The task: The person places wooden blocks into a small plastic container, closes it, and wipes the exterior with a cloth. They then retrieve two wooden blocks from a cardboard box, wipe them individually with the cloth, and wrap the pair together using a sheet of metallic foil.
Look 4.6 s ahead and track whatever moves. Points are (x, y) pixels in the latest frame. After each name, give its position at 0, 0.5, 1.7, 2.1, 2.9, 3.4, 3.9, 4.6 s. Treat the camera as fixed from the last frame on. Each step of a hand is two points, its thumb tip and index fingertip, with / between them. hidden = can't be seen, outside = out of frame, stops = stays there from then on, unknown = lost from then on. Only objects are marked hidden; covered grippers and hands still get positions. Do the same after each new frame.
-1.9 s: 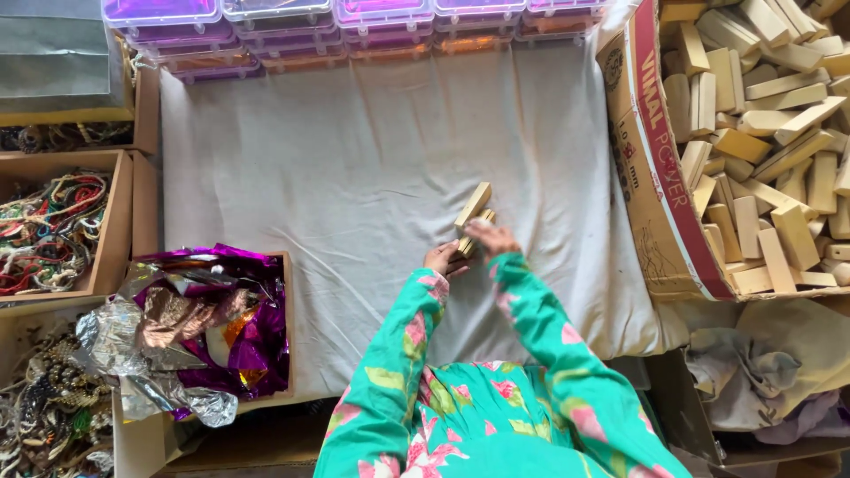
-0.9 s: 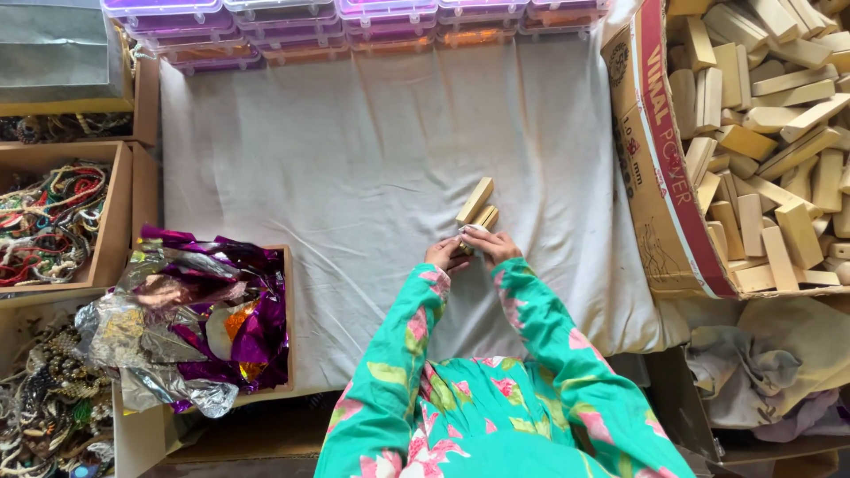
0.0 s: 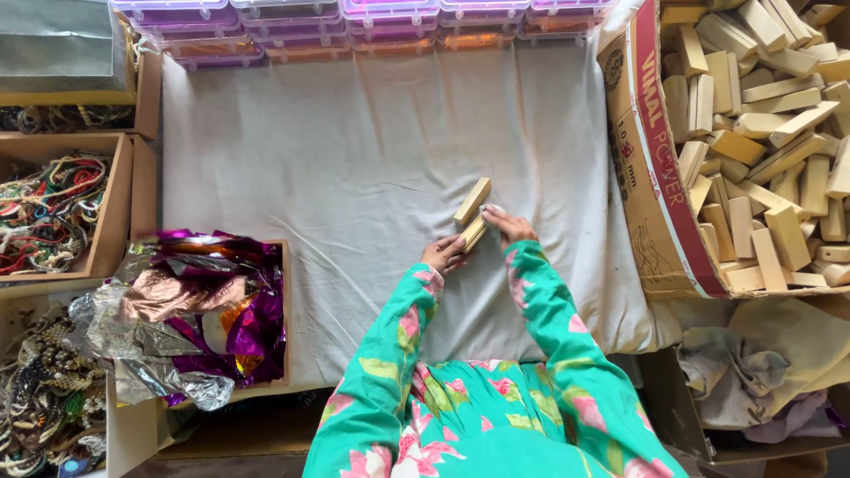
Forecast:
small grey cloth: (486, 210) (485, 212) (477, 225) (475, 226) (482, 218) (470, 230) (475, 231) (487, 210)
left hand: (462, 238)/(466, 235) (462, 239)/(465, 236) (458, 244)/(449, 225) stops
right hand: (502, 226)/(484, 212) (497, 227)/(482, 212) (489, 245)/(472, 227) (490, 248)/(470, 227) (493, 238)/(476, 221) (476, 252)/(458, 233) (483, 252)/(464, 234) (494, 226)/(480, 212)

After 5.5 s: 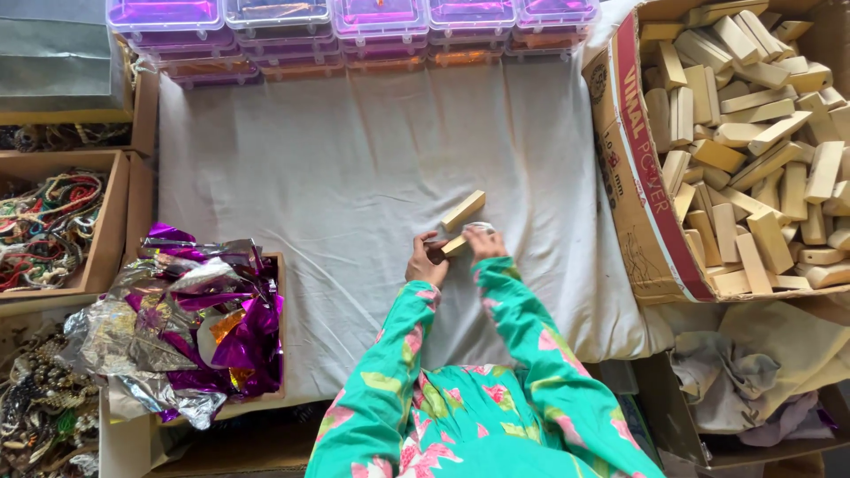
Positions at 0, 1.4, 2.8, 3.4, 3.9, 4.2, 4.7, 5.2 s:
wooden block: (456, 244) (460, 237) (459, 229) (451, 232) (456, 234) (467, 230) (458, 240) (462, 242)
right hand: (477, 242)/(466, 229) (471, 239)/(470, 227) (486, 225)/(472, 214) (478, 236)/(459, 221) (482, 233)/(467, 217) (474, 254)/(455, 238) (480, 244)/(461, 229) (488, 238)/(467, 227)

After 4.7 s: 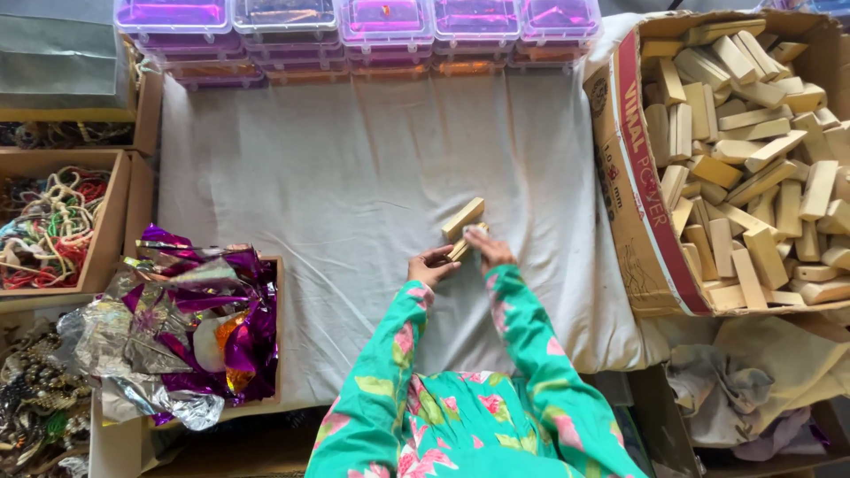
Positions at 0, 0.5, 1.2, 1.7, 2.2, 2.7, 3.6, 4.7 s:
wooden block: (461, 247) (464, 249) (466, 246) (472, 242) (473, 251) (482, 257) (471, 261) (450, 249)
wooden block: (462, 218) (462, 218) (462, 218) (462, 218) (462, 218) (462, 215) (464, 252) (449, 241)
small grey cloth: (473, 231) (482, 228) (484, 228) (514, 213) (563, 206) stops
left hand: (456, 266)/(452, 248) (459, 264)/(454, 245) (460, 263)/(455, 243) (460, 262)/(455, 244) (460, 260)/(460, 243) (452, 240)/(448, 220) (448, 284)/(443, 260) (432, 262)/(431, 240)
right hand: (483, 251)/(464, 236) (491, 245)/(470, 234) (495, 244)/(476, 227) (518, 232)/(501, 217) (481, 265)/(475, 244) (492, 269)/(492, 249) (470, 255)/(465, 251) (472, 255)/(464, 224)

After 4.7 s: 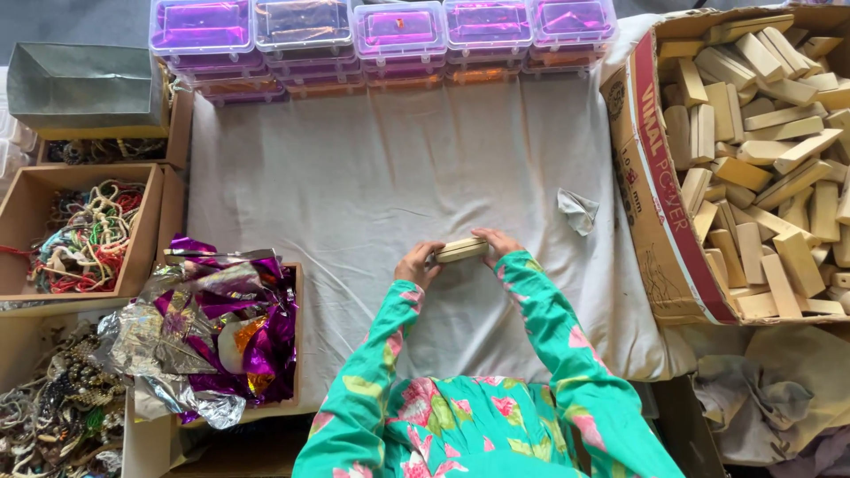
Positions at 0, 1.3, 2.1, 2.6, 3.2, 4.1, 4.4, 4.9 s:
wooden block: (461, 254) (463, 243) (464, 236) stops
wooden block: (460, 246) (462, 235) (463, 228) stops
left hand: (442, 267)/(442, 244) (440, 251)/(430, 229) (441, 257)/(417, 224) (423, 350)/(414, 320) (201, 348)/(184, 347) (334, 342)/(285, 330) (247, 389)/(242, 389) (257, 364)/(197, 348)
right hand: (482, 260)/(474, 228) (481, 248)/(474, 226) (483, 259)/(491, 208) (498, 316)/(509, 275) (487, 305)/(486, 272) (289, 337)/(267, 331) (295, 350)/(273, 344) (286, 355)/(266, 349)

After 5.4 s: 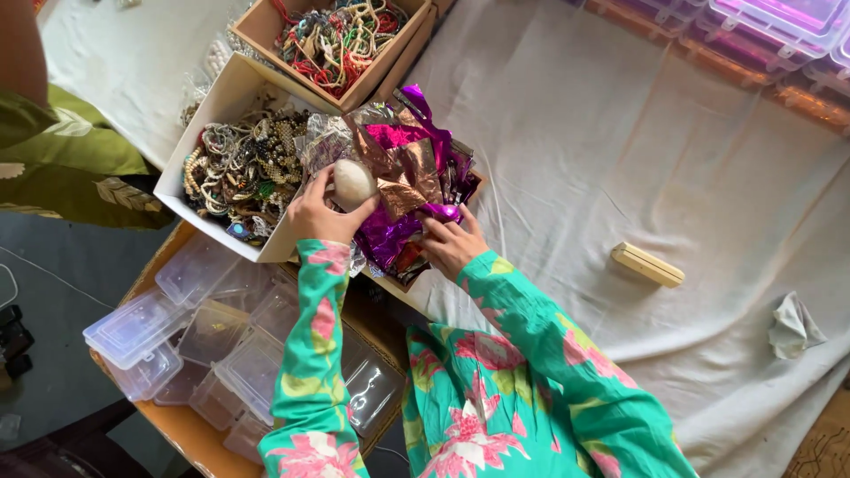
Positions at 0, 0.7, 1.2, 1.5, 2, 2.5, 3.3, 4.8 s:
wooden block: (645, 268) (645, 268) (645, 268) (645, 268) (645, 268) hidden hidden (707, 318)
wooden block: (651, 260) (651, 260) (651, 260) (651, 260) (651, 260) hidden hidden (718, 317)
purple and silver foil sheet: (405, 228) (462, 212) (589, 244) (601, 263) (641, 305) (675, 294) (656, 259) (632, 256)
round grey stone: (352, 183) (369, 191) (399, 203) (407, 207) stops
left hand: (375, 204)/(333, 168) (394, 206)/(359, 177) (399, 202)/(381, 175) (507, 242)/(504, 230) (621, 346)/(652, 315) (640, 285)/(640, 273) (640, 304)/(664, 296) (614, 346)/(644, 303)
right hand: (427, 255)/(424, 245) (523, 248)/(525, 233) (639, 300)/(641, 287) (646, 312)/(651, 299) (642, 332)/(650, 330) (670, 341)/(675, 330) (686, 347)/(681, 320) (707, 334)/(736, 322)

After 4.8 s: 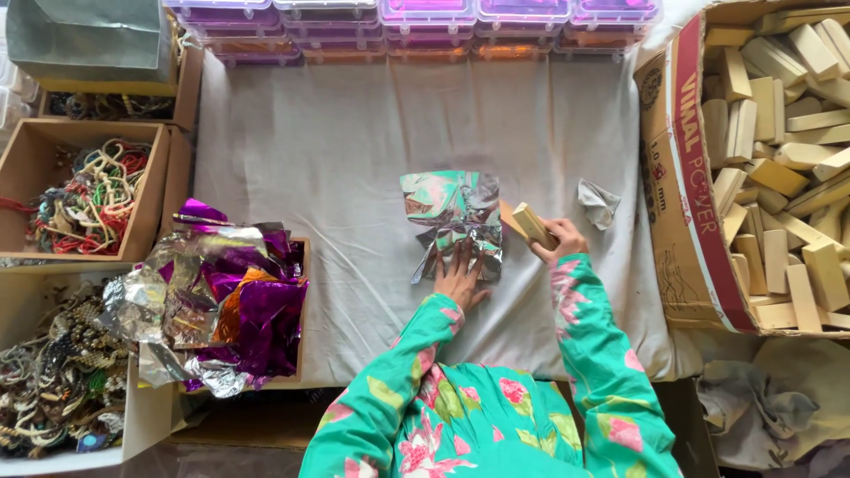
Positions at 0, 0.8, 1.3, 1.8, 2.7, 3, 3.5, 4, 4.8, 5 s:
wooden block: (530, 228) (511, 222) (506, 219) (469, 224) (470, 232) (470, 231) (469, 234) (469, 244) (476, 259) (474, 258)
wooden block: (537, 223) (516, 216) (511, 212) (475, 218) (477, 226) (477, 226) (475, 228) (471, 236) (476, 251) (474, 250)
purple and silver foil sheet: (452, 222) (449, 217) (444, 220) (460, 209) (463, 208) (466, 204) (463, 207) (468, 214) (467, 206) (467, 206)
left hand: (489, 296)/(483, 249) (484, 290)/(474, 245) (484, 291)/(473, 245) (499, 297)/(488, 255) (434, 234)/(415, 210) (440, 244)/(427, 231) (428, 219)/(419, 218) (431, 234)/(413, 211) (460, 268)/(462, 242) (456, 267)/(451, 228)
right hand: (529, 242)/(538, 220) (518, 239)/(523, 218) (511, 236)/(516, 212) (473, 240)/(478, 218) (476, 246)/(480, 223) (476, 246)/(479, 224) (476, 248)/(478, 224) (478, 258)/(475, 231) (486, 269)/(479, 236) (486, 268)/(480, 243)

